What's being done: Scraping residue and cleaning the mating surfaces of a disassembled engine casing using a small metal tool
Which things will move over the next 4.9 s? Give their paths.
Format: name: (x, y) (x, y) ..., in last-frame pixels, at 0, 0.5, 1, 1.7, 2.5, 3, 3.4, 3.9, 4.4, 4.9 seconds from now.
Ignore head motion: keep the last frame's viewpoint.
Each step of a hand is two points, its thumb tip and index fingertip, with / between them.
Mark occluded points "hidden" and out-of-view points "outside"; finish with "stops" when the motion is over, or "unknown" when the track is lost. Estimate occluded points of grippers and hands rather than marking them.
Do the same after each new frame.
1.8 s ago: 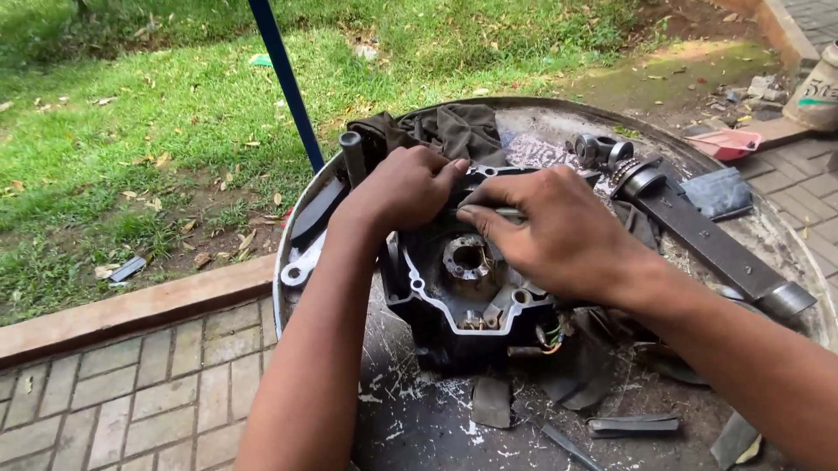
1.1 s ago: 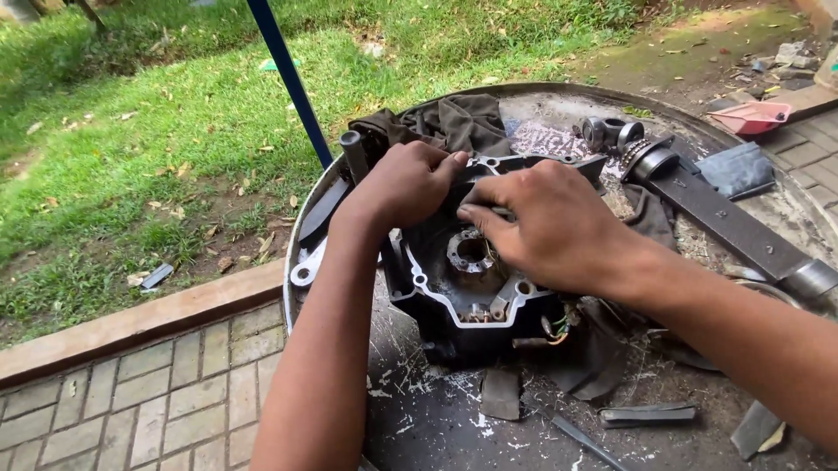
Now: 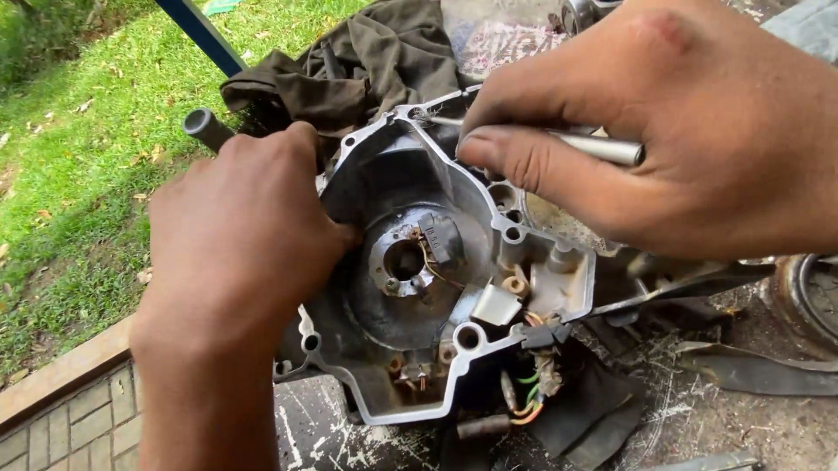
black and silver engine casing: (445, 268) (441, 274) (439, 281) (424, 297) (428, 290) (431, 290) (423, 296) (430, 293) (421, 303) (408, 310)
thin metal scraping tool: hidden hidden hidden (472, 221) (482, 235) (474, 216) (466, 225) (459, 212) (471, 230) (415, 187)
left hand: (347, 234)/(310, 189) (362, 196)/(323, 170) (328, 77)/(279, 97) (292, 134)/(340, 147) (329, 141)/(349, 154) (343, 152)/(347, 145) (372, 173)/(366, 137) (417, 209)/(408, 171) (433, 231)/(417, 223) (393, 207)/(397, 215)

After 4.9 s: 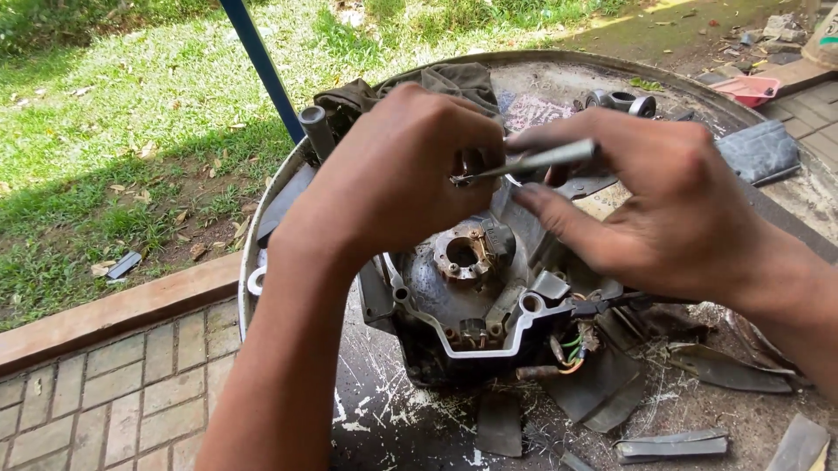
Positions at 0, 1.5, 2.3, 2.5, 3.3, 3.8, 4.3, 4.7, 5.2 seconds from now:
thin metal scraping tool: (526, 164) (510, 181) (571, 153) (547, 161) (530, 179) (526, 181) (536, 174) (525, 180) (527, 183)
left hand: (492, 183)/(497, 187) (506, 197)/(503, 185) (523, 162)/(515, 165) (510, 188)/(510, 181) (502, 194)/(500, 187) (499, 187)/(492, 181) (514, 193)/(499, 182) (506, 197)/(491, 182) (506, 195)/(483, 198)
right hand: (527, 199)/(520, 155) (521, 194)/(512, 159) (539, 181)/(526, 149) (530, 180)/(522, 143) (516, 195)/(505, 164) (519, 194)/(502, 166) (516, 182)/(511, 164) (512, 196)/(499, 176) (515, 193)/(500, 177)

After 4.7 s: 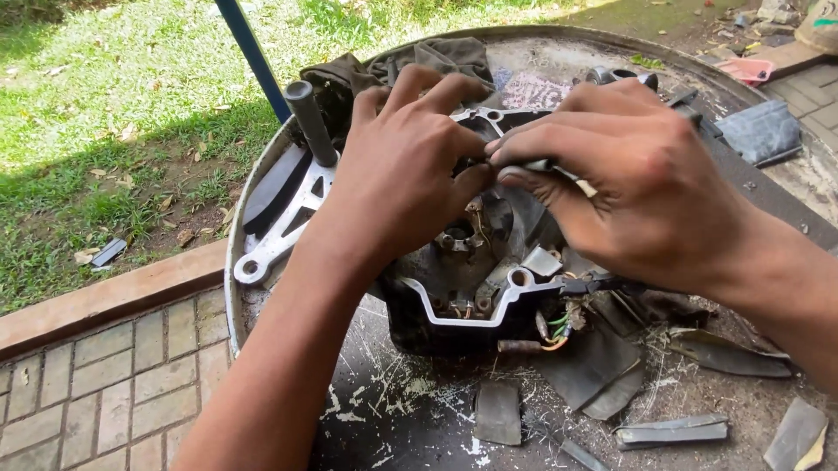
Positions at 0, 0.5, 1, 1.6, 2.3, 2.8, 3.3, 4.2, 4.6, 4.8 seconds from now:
thin metal scraping tool: (526, 164) (529, 166) (519, 169) (531, 147) (519, 166) (513, 169) (510, 163) (522, 159) (522, 169) (510, 174)
left hand: (505, 182)/(488, 166) (505, 180)/(480, 183) (501, 177)/(476, 183) (507, 162)/(489, 159) (506, 179)/(494, 166) (504, 178)/(488, 166) (489, 158)/(489, 142) (497, 170)/(482, 168) (493, 174)/(480, 169) (489, 186)/(483, 197)
right hand: (512, 180)/(499, 159) (516, 178)/(499, 160) (519, 177)/(493, 161) (526, 155)/(510, 148) (521, 175)/(501, 157) (525, 171)/(504, 154) (528, 160)/(499, 146) (534, 175)/(502, 154) (533, 173)/(502, 159) (536, 194)/(493, 165)

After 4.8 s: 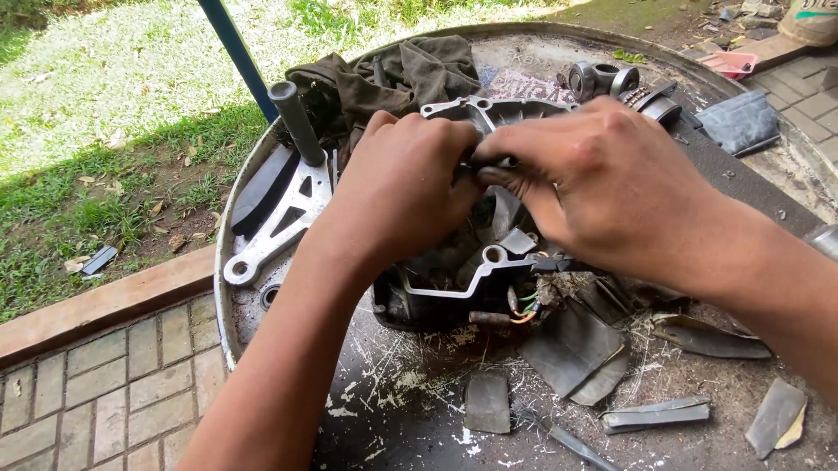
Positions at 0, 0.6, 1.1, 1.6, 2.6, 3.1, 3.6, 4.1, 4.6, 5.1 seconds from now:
black and silver engine casing: (465, 233) (463, 219) (465, 220) (465, 218) (470, 217) (470, 216) (477, 215) (480, 216) stops
thin metal scraping tool: (495, 162) (527, 159) (498, 163) (493, 167) (536, 128) (511, 160) (604, 38) (618, 44) (587, 86) (649, 49)
left hand: (475, 175)/(469, 187) (429, 137)/(414, 117) (418, 138)/(412, 131) (409, 140)/(416, 130) (406, 140)/(411, 142) (408, 143)/(416, 147) (411, 150)/(415, 119) (409, 184)/(409, 93) (410, 181)/(430, 129) (406, 182)/(427, 121)
right hand: (521, 181)/(477, 154) (520, 162)/(494, 148) (515, 176)/(475, 160) (508, 183)/(478, 157) (526, 139)/(495, 117) (520, 156)/(480, 140) (585, 38)/(573, 18) (596, 51)/(580, 49) (578, 92)/(561, 74) (628, 51)/(606, 44)

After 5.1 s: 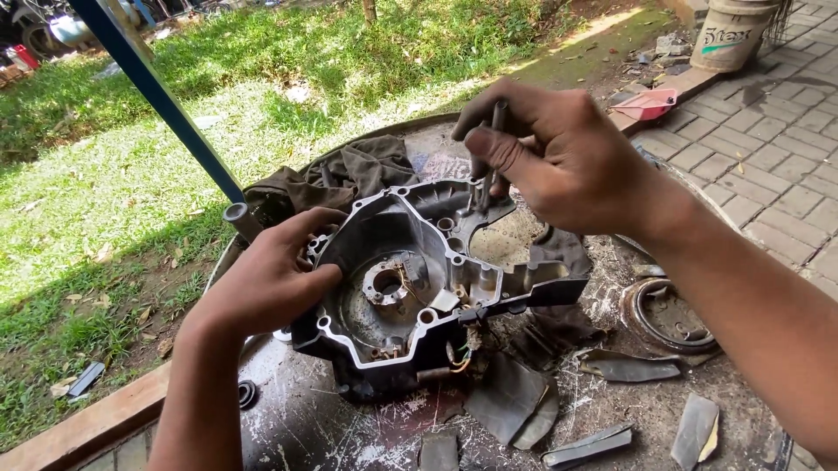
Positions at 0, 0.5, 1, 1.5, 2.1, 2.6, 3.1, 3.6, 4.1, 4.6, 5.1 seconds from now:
thin metal scraping tool: (492, 154) (541, 155) (528, 188) (543, 169) (543, 163) (533, 173) (545, 172) (537, 181) (529, 183) (516, 200) (513, 194)
right hand: (477, 158)/(463, 154) (496, 179)/(515, 196) (498, 205)/(517, 207) (509, 200)/(526, 205) (509, 200)/(531, 197) (504, 210)/(521, 212) (513, 191)/(538, 195) (502, 204)/(523, 207) (493, 205)/(509, 209) (478, 215)/(495, 221) (480, 217)/(494, 222)

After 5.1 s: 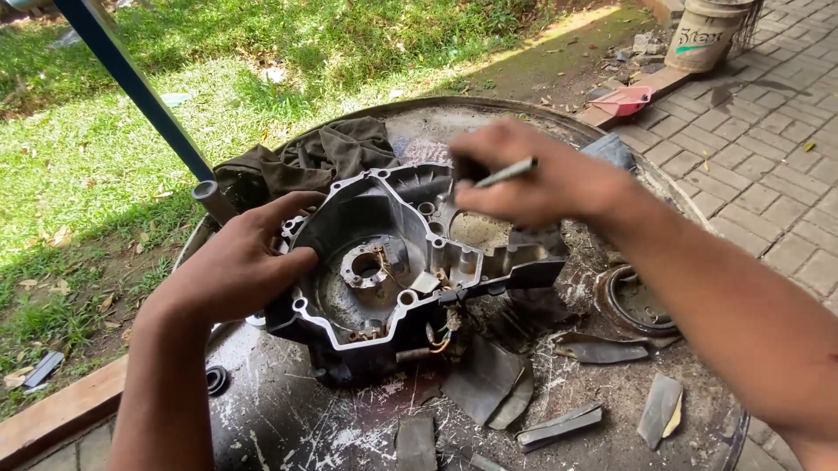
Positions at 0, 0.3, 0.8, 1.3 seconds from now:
thin metal scraping tool: (496, 177) (490, 185) (523, 148) (499, 178)
right hand: (463, 200)/(476, 205) (449, 202)/(466, 205) (484, 182)/(490, 192) (461, 204)/(470, 210)

